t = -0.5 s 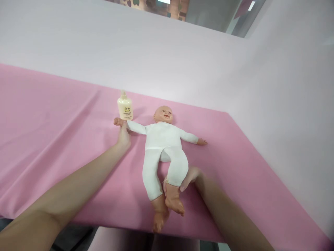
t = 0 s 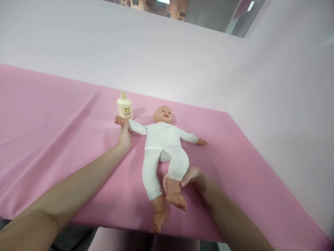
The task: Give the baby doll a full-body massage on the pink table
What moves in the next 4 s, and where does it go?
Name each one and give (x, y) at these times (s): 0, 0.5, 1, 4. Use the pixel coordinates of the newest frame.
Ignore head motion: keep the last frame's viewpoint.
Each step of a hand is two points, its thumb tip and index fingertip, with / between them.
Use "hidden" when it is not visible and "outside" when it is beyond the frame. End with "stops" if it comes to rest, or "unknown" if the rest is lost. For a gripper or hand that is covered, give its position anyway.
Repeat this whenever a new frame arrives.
left hand: (127, 119)/(128, 117) (154, 142)/(156, 134) (154, 142)/(155, 133) (151, 148)/(156, 148)
right hand: (184, 183)/(167, 185) (183, 147)/(175, 158) (182, 146)/(174, 158) (196, 131)/(199, 127)

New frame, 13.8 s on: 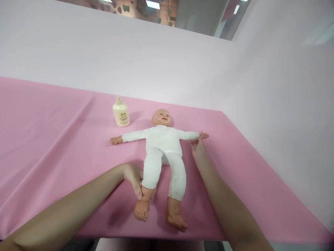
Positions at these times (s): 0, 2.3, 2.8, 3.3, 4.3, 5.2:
left hand: (137, 202)/(149, 203) (129, 204)/(147, 203) (131, 200)/(147, 202) (141, 145)/(142, 161) (127, 168)/(139, 177) (123, 202)/(138, 199)

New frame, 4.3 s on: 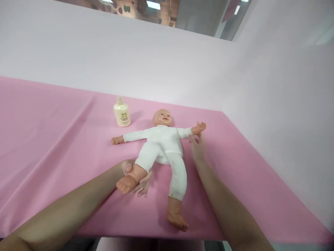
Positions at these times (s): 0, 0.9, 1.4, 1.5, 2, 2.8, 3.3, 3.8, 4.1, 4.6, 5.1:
left hand: (128, 167)/(140, 177) (124, 202)/(139, 199) (137, 149)/(142, 164) (140, 145)/(143, 160) (146, 146)/(149, 160) (138, 195)/(151, 193) (137, 198)/(147, 195) (140, 147)/(143, 161) (144, 144)/(145, 157) (143, 147)/(146, 162) (139, 189)/(149, 196)
right hand: (190, 134)/(193, 128) (197, 133)/(199, 133) (182, 137)/(186, 131) (179, 139)/(181, 133) (176, 142)/(175, 135) (196, 135)/(197, 133) (196, 135)/(199, 131) unknown

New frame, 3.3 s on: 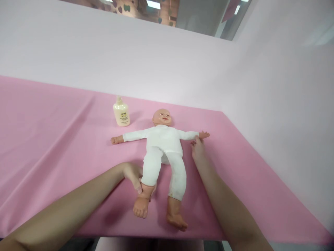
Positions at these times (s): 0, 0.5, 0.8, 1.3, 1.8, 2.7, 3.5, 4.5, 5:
left hand: (136, 198)/(147, 195) (140, 147)/(143, 160) (144, 144)/(145, 157) (142, 147)/(146, 162) (138, 189)/(149, 196) (137, 176)/(149, 186) (140, 147)/(146, 163) (142, 159)/(149, 174) (136, 194)/(149, 196)

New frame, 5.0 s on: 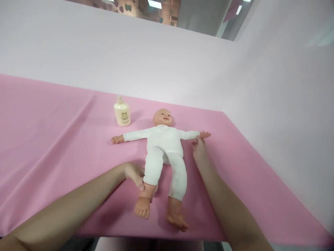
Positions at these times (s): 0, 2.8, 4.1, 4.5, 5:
left hand: (137, 193)/(150, 196) (140, 166)/(148, 178) (141, 184)/(152, 191) (138, 174)/(149, 184) (139, 147)/(146, 162)
right hand: (198, 134)/(198, 134) (179, 140)/(182, 133) (190, 134)/(192, 133) (191, 134)/(193, 133) (177, 141)/(178, 135)

